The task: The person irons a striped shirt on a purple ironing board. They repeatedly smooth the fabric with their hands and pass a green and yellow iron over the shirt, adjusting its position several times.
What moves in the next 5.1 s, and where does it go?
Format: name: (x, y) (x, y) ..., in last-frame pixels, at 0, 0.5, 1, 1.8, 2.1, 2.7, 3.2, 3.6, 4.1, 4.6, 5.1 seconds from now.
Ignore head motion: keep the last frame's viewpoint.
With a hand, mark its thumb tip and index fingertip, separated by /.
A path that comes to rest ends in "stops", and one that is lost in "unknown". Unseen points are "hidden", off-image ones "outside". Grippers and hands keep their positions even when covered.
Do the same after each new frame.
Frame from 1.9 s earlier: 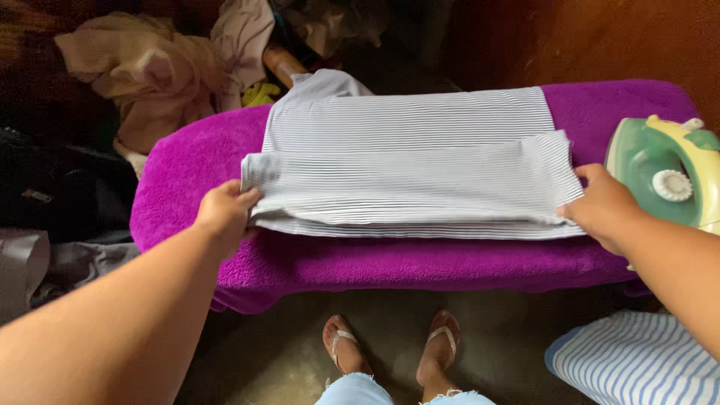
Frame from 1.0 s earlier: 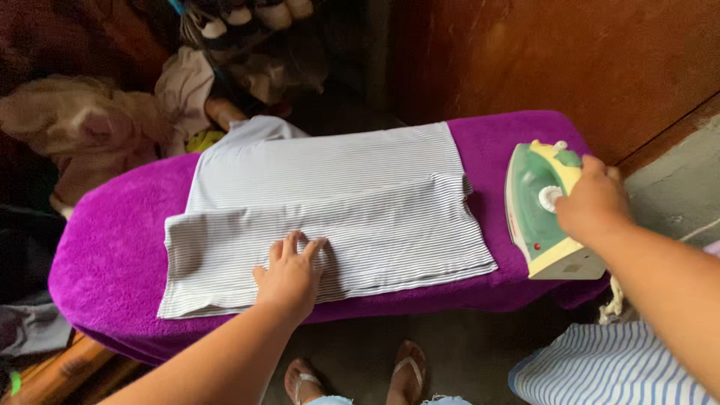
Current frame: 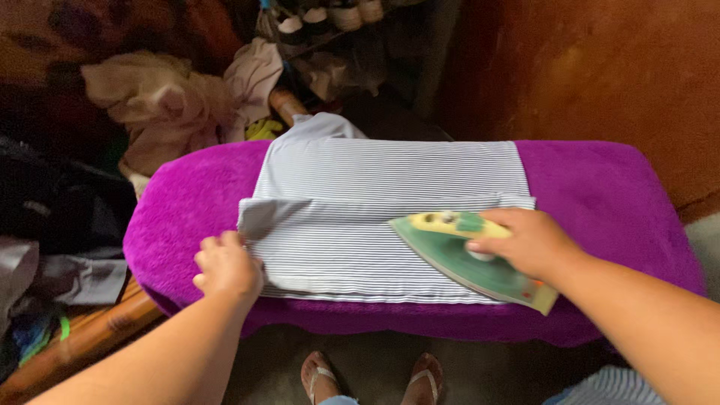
blue and white striped shirt: (382, 216) (401, 201) (395, 202) (395, 214) (395, 214) (410, 196) (387, 221) stops
green and yellow iron: (477, 254) (363, 251) (363, 258) (550, 275) (466, 256) (340, 249) (527, 270) (598, 299) (579, 300) (680, 312) (657, 259)
left hand: (261, 260)/(238, 238) (263, 271)/(259, 273) (245, 276)/(232, 272) (336, 269)/(299, 229) (280, 262)/(254, 241) (264, 262)/(261, 269) (239, 250)/(216, 249) (373, 275)/(376, 241) (390, 298)/(363, 245) (417, 285)/(404, 237) (383, 293)/(380, 263)
right hand: (471, 248)/(473, 223) (360, 250)/(365, 233) (357, 252)/(361, 236) (538, 268)/(537, 245) (458, 252)/(460, 231) (341, 247)/(343, 227) (522, 259)/(529, 238) (583, 281)/(591, 262) (548, 289)/(545, 262) (659, 287)/(668, 271) (637, 230)/(671, 219)

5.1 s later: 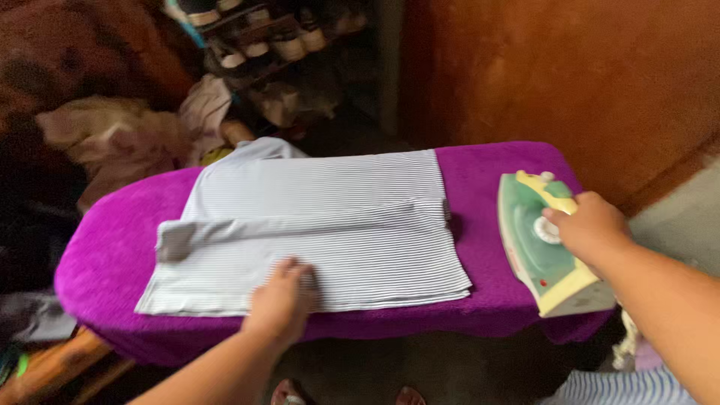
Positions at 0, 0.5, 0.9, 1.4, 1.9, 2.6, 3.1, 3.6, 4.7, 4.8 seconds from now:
blue and white striped shirt: (315, 231) (321, 234) (345, 207) (340, 161) outside outside (336, 122) (355, 218) (337, 219) (337, 219)
green and yellow iron: (549, 240) (536, 232) (536, 232) (536, 232) (536, 232) (536, 232) (536, 232) (536, 232) (548, 204) (539, 203)
left hand: (309, 297)/(308, 269) (178, 286)/(156, 298) (236, 194)/(247, 196) (308, 93)/(304, 76) (312, 56)/(309, 62) outside (92, 140)/(92, 112) (182, 300)/(200, 266) (300, 271)/(299, 230) (297, 269)/(301, 223)
right hand: (542, 215)/(571, 203) (371, 225)/(368, 194) (240, 245)/(258, 207) outside/(236, 15) outside outside (563, 109)/(564, 99) (513, 296)/(512, 287) (540, 199)/(550, 169) (526, 193)/(534, 171)

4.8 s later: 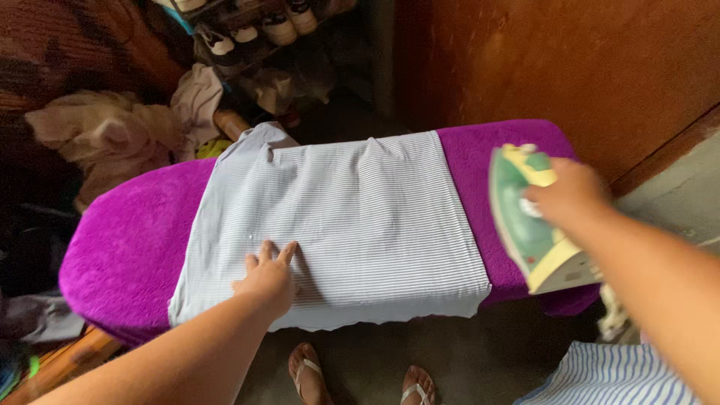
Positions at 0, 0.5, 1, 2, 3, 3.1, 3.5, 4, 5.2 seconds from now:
blue and white striped shirt: (335, 228) (335, 228) (335, 228) (311, 241) (300, 247) (300, 247) (300, 247) (300, 247) (304, 238)
green and yellow iron: (537, 217) (372, 256) (427, 213) (298, 190) (228, 196) (226, 196) (224, 198) (230, 198) (225, 209)
left hand: (292, 290)/(293, 240) (302, 296)/(307, 228) (256, 241)/(257, 211) (211, 166)/(218, 169) (268, 248)/(269, 240) (266, 247)/(267, 244) (265, 238)/(266, 237) (265, 243)/(267, 243) (231, 205)/(221, 216)
right hand: (523, 196)/(532, 171) (386, 253)/(388, 221) (449, 198)/(455, 188) (352, 191)/(356, 171) (289, 195)/(292, 172) (287, 197)/(290, 173) (287, 197)/(290, 174) (289, 197)/(293, 174) (289, 211)/(290, 183)

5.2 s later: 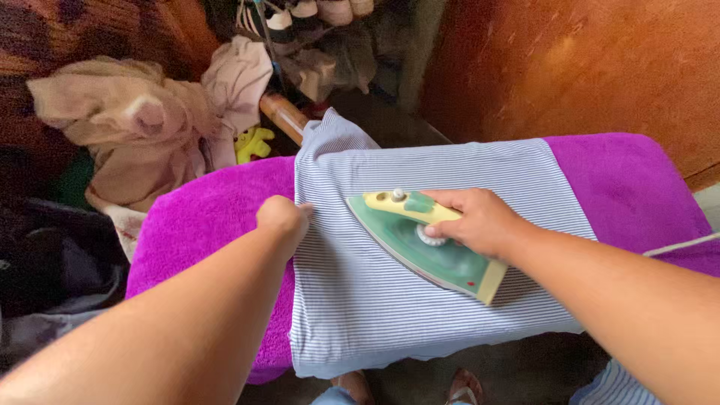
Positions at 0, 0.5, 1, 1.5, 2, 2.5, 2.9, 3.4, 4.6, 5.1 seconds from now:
blue and white striped shirt: (422, 256) (431, 257) (448, 253) (473, 233) (474, 250) stops
green and yellow iron: (430, 241) (398, 220) (385, 225) (412, 300) (556, 268) (607, 278) (563, 206) (610, 257) (623, 283) (629, 300)
left hand: (311, 205)/(295, 216) (315, 226)/(312, 226) (325, 269)/(324, 267) (292, 309)/(297, 316) (313, 283)/(297, 246) (446, 287)/(421, 218) (455, 287)/(427, 218) (437, 281)/(428, 217) (492, 319)/(428, 231) (483, 318)/(424, 231)
right hand: (426, 229)/(416, 194) (396, 207)/(385, 174) (382, 214)/(364, 184) (404, 293)/(364, 260) (539, 245)/(531, 207) (593, 257)/(581, 221) (547, 181)/(545, 157) (591, 230)/(592, 209) (600, 265)/(581, 225) (603, 282)/(577, 238)

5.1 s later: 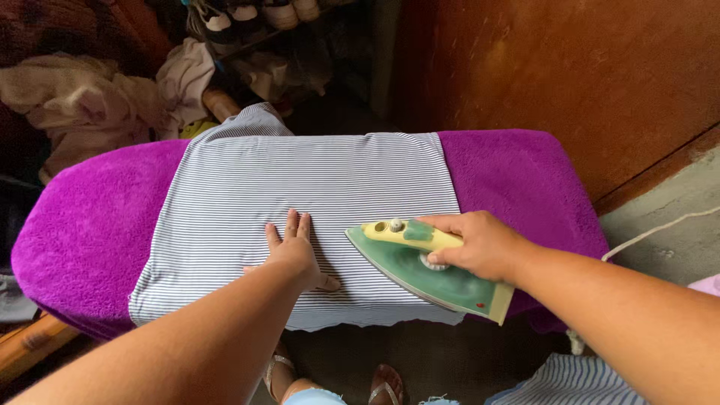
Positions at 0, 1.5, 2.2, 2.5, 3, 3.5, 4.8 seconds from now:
blue and white striped shirt: (306, 223) (332, 224) (309, 227) (309, 227) (318, 224) (312, 237) (314, 210)
green and yellow iron: (432, 267) (239, 279) (395, 238) (497, 241) (536, 233) stops
left hand: (343, 292)/(303, 213) (186, 288)/(187, 296) (226, 257)/(231, 213) (310, 270)/(306, 233) (179, 273)/(133, 265) (168, 288)/(184, 289) (178, 263)/(155, 244)
right hand: (427, 254)/(417, 215) (253, 264)/(253, 226) (401, 215)/(412, 189) (497, 215)/(509, 207) (468, 240)/(477, 217) (459, 268)/(458, 271) (468, 259)/(470, 212)

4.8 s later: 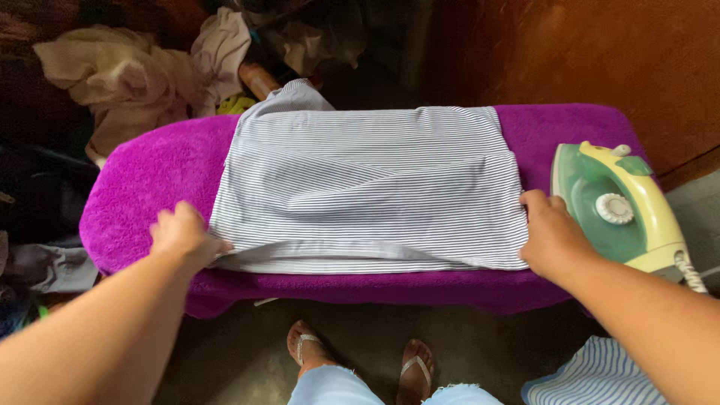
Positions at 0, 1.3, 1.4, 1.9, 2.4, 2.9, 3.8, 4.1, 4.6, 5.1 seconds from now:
blue and white striped shirt: (369, 189) (377, 193) (377, 193) (379, 183) (369, 180) (345, 182) (337, 179) (340, 180) (326, 179) (369, 180)
green and yellow iron: (614, 210) (482, 235) (463, 233) (364, 236) (292, 231) (428, 241) (389, 221) (336, 200) (351, 200) (291, 219)
left hand: (225, 240)/(202, 221) (330, 270)/(307, 259) (322, 268)/(302, 262) (243, 247)/(238, 259) (228, 211)/(218, 227) (263, 162)/(262, 173) (249, 171)/(253, 182) (242, 188)/(245, 205) (232, 210)/(244, 214) (237, 262)/(233, 264)
right hand: (522, 245)/(525, 197) (465, 225)/(470, 208) (447, 226)/(454, 212) (348, 234)/(361, 218) (286, 236)/(303, 213) (427, 245)/(435, 218) (388, 222)/(398, 203) (329, 198)/(345, 189) (346, 196)/(361, 183) (281, 224)/(296, 212)

